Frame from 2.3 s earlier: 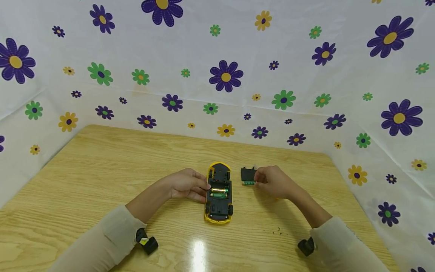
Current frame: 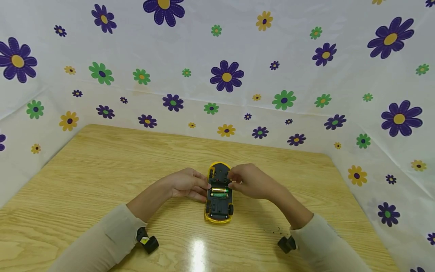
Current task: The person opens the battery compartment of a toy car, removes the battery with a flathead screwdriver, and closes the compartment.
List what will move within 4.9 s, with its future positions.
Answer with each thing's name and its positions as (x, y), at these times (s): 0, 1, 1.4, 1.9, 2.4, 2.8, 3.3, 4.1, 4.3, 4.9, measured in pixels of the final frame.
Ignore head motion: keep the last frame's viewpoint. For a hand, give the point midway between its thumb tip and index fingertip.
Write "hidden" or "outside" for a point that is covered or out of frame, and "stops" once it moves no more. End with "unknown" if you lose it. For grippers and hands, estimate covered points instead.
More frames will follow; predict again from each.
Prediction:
gold and green AA battery: (220, 190) (217, 190) (218, 190) (218, 190) (221, 192) (221, 192) (228, 190) (243, 192) stops
right hand: (229, 183) (218, 192) (218, 193) (218, 193) (221, 194) (221, 193) (227, 191) (244, 194) stops

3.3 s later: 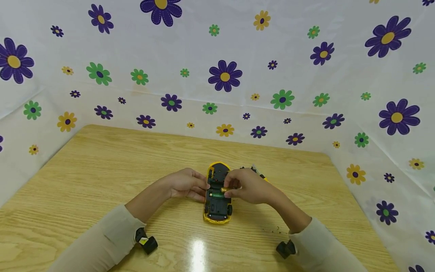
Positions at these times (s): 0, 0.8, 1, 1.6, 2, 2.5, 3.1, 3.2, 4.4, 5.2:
gold and green AA battery: (226, 190) (242, 192) (245, 193) (246, 192) (245, 191) (245, 189) hidden hidden hidden hidden
right hand: (226, 191) (243, 193) (246, 194) (246, 193) (246, 191) (247, 190) (241, 184) (239, 184) (216, 195) (216, 196)

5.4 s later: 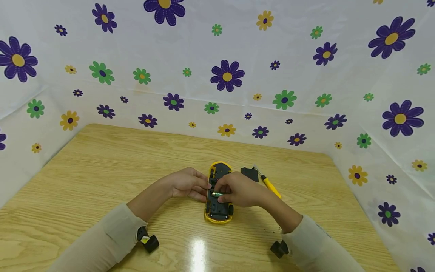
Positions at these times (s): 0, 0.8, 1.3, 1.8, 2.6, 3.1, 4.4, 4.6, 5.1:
green AA battery: (218, 194) (234, 191) (246, 193) (251, 197) stops
right hand: (218, 196) (233, 192) (245, 194) (249, 197) (249, 197) (251, 195) (249, 170) stops

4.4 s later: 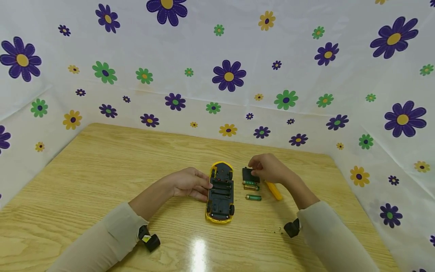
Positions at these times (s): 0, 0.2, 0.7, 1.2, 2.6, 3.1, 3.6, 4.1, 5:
black battery compartment cover: (250, 175) (250, 174) (250, 174) (250, 175) (251, 174) (253, 168) (249, 168) (239, 172) (224, 182)
right hand: (250, 170) (250, 168) (247, 169) (246, 169) (251, 166) (253, 161) (250, 159) (239, 163) (224, 172)

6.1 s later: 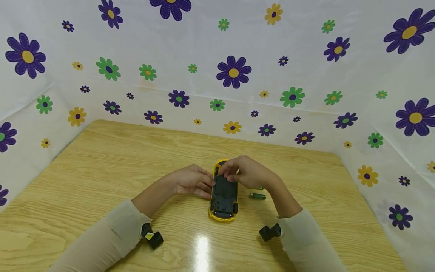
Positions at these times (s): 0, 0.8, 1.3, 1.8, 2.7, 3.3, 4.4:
right hand: (225, 176) (224, 181) (228, 181) (231, 182) (230, 184) (230, 184) (220, 181)

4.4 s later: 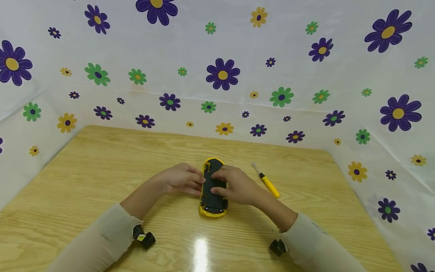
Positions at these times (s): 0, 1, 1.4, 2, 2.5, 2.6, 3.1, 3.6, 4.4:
yellow toy car: (214, 188) (199, 176) (198, 175) (201, 174) (203, 175) (203, 175) (204, 174) (210, 173) (205, 175)
black battery compartment cover: (215, 186) (203, 174) hidden hidden hidden hidden hidden hidden hidden
left hand: (207, 180) (195, 164) (196, 163) (198, 166) (199, 169) (199, 169) (202, 168) (206, 166) (204, 163)
right hand: (213, 182) (202, 170) (202, 167) (205, 167) (208, 168) (208, 167) (213, 166) (214, 164) (216, 168)

